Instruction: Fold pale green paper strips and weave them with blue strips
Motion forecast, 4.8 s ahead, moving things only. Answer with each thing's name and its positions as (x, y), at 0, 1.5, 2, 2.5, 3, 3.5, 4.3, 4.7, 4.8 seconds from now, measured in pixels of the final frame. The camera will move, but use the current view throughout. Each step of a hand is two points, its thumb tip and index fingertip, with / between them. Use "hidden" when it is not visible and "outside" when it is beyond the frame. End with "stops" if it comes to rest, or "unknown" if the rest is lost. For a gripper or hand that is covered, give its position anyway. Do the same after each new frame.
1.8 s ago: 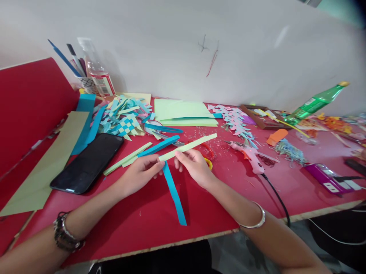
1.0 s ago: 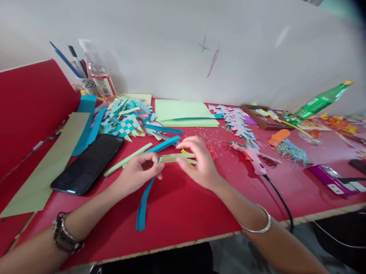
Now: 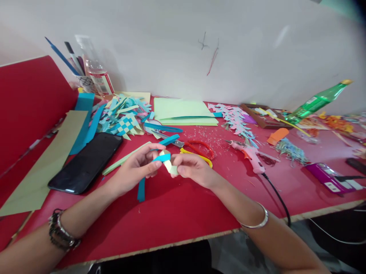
blue paper strip: (143, 179) (147, 170) (165, 160) (163, 159) (156, 144) (161, 139) (168, 153) (169, 160) (164, 155)
pale green paper strip: (169, 166) (166, 151) (169, 151) (172, 151) (174, 151) (194, 130) (212, 120) (178, 143) (176, 146)
left hand: (162, 162)/(165, 150) (158, 158)/(160, 152) (157, 164)/(167, 150) (161, 160)/(164, 172) (153, 151)/(160, 158) (151, 150)/(149, 162) (164, 169)/(155, 173) (161, 164)/(156, 166) (159, 162)/(156, 162)
right hand: (178, 169)/(177, 174) (168, 170)/(161, 171) (189, 140)/(185, 141) (179, 149)/(176, 148) (181, 151)/(181, 147) (200, 133)/(197, 142) (220, 131)/(211, 143) (185, 153)/(179, 162) (182, 155)/(176, 165)

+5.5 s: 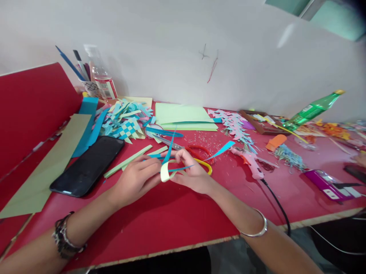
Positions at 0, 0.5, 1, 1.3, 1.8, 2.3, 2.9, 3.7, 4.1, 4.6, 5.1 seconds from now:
blue paper strip: (169, 154) (168, 145) (168, 147) (166, 148) (170, 154) (180, 154) (187, 155) (175, 162) (171, 167) (168, 164) (181, 189)
pale green paper strip: (165, 174) (166, 158) (165, 159) (164, 160) (175, 181) (183, 184) (170, 184) (138, 192) (159, 165) (161, 163) (165, 168)
left hand: (163, 173)/(163, 176) (162, 164)/(161, 170) (164, 166)/(161, 147) (162, 164)/(161, 148) (168, 174)/(167, 169) (169, 178)/(167, 180) (165, 169)/(162, 168) (161, 160)/(158, 168) (164, 166)/(159, 175) (165, 164)/(163, 172) (169, 172)/(168, 181)
right hand: (169, 178)/(178, 164) (173, 164)/(172, 172) (173, 164)/(172, 173) (172, 167)/(172, 176) (170, 167)/(169, 170) (172, 163)/(173, 163) (174, 161)/(177, 160) (199, 143)/(197, 143) (170, 175)/(166, 159) (171, 167)/(168, 173) (169, 169)/(172, 179)

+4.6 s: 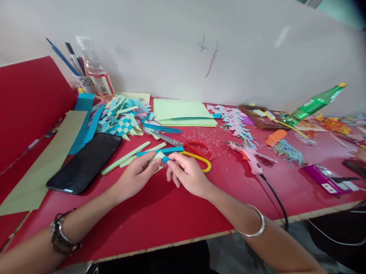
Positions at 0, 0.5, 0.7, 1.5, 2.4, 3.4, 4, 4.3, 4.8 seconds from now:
blue paper strip: (166, 160) (178, 185) (183, 188) (202, 183) (175, 170) (183, 175) (182, 176) (182, 171) (181, 171)
pale green paper strip: (158, 160) (163, 164) (162, 167) (174, 195) (155, 208) (149, 209) (149, 211) (149, 208) (148, 207)
left hand: (162, 160)/(161, 169) (167, 168)/(166, 178) (168, 170)/(163, 180) (167, 171)/(169, 179) (167, 168)/(164, 173) (164, 171)/(165, 174) (165, 171)/(169, 170) (164, 167)/(167, 166) (163, 167)/(167, 166)
right hand: (168, 163)/(165, 169) (167, 165)/(170, 175) (168, 165)/(172, 176) (181, 166)/(188, 175) (170, 174)/(176, 181) (160, 140)/(158, 145) (161, 144)/(160, 144) stops

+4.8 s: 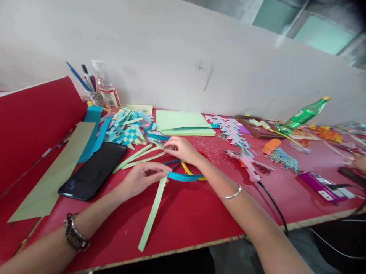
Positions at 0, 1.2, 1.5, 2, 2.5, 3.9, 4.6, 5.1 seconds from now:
blue paper strip: (184, 177) (176, 167) (175, 165) (174, 166) (175, 167) (178, 169) (184, 177) (186, 178)
pale green paper strip: (153, 212) (156, 200) (156, 199) (156, 199) (155, 200) (156, 201) stops
pale green paper strip: (144, 158) (234, 137) (231, 139) (226, 137) (222, 139) (198, 150) (182, 160) (183, 160)
left hand: (167, 174)/(171, 173) (163, 175)/(168, 171) (161, 175)/(167, 169) (161, 175)/(166, 169) (162, 175)/(167, 170) (164, 178)/(169, 172) stops
right hand: (165, 151)/(164, 151) (240, 134)/(236, 134) (237, 134)/(232, 134) (227, 134)/(224, 135) (220, 140)/(215, 141) (194, 156)/(189, 158) (186, 157)/(182, 144) (185, 159)/(181, 152)

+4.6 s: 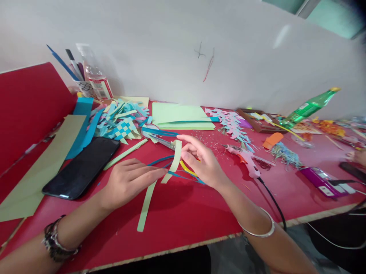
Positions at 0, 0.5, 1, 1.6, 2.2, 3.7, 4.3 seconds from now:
blue paper strip: (178, 175) (181, 176) (181, 175) (185, 179) (169, 161) (182, 171) (163, 167)
pale green paper strip: (176, 158) (176, 158) (174, 156) (178, 162) (175, 152) (160, 161) (158, 157)
left hand: (155, 179)/(164, 174) (155, 178)/(163, 172) (156, 177)/(165, 172) (155, 178)/(167, 174) (157, 174)/(162, 165) (158, 173)/(158, 170) (158, 171)/(158, 170)
right hand: (181, 154)/(177, 139) (179, 156)/(176, 148) (178, 155)/(177, 148) (178, 153)/(178, 152) (182, 156)/(181, 155) (172, 167)/(168, 169) (169, 169)/(159, 165)

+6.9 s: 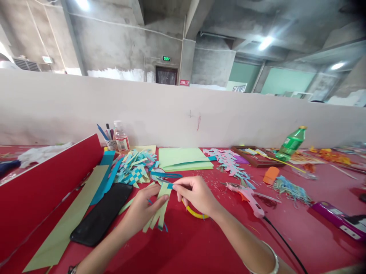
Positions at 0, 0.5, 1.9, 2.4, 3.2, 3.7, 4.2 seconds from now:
blue paper strip: (170, 186) (172, 180) (166, 175) (166, 178) (164, 177) stops
pale green paper strip: (154, 208) (156, 202) (163, 203) (160, 207) (159, 208) (156, 206) (152, 203)
pale green paper strip: (162, 210) (163, 204) (169, 201) (168, 204) (166, 205) (163, 203) (162, 200)
left hand: (167, 194)/(171, 199) (168, 200)/(165, 209) (166, 179)/(167, 171) (163, 182)/(163, 181) (162, 183)/(159, 196) (164, 183)/(162, 194) (164, 181)/(164, 191)
right hand: (173, 186)/(175, 198) (174, 179)/(177, 190) (169, 176)/(171, 184) (168, 179)/(170, 187) (169, 177)/(172, 185) (167, 175)/(169, 182) (166, 175)/(169, 182)

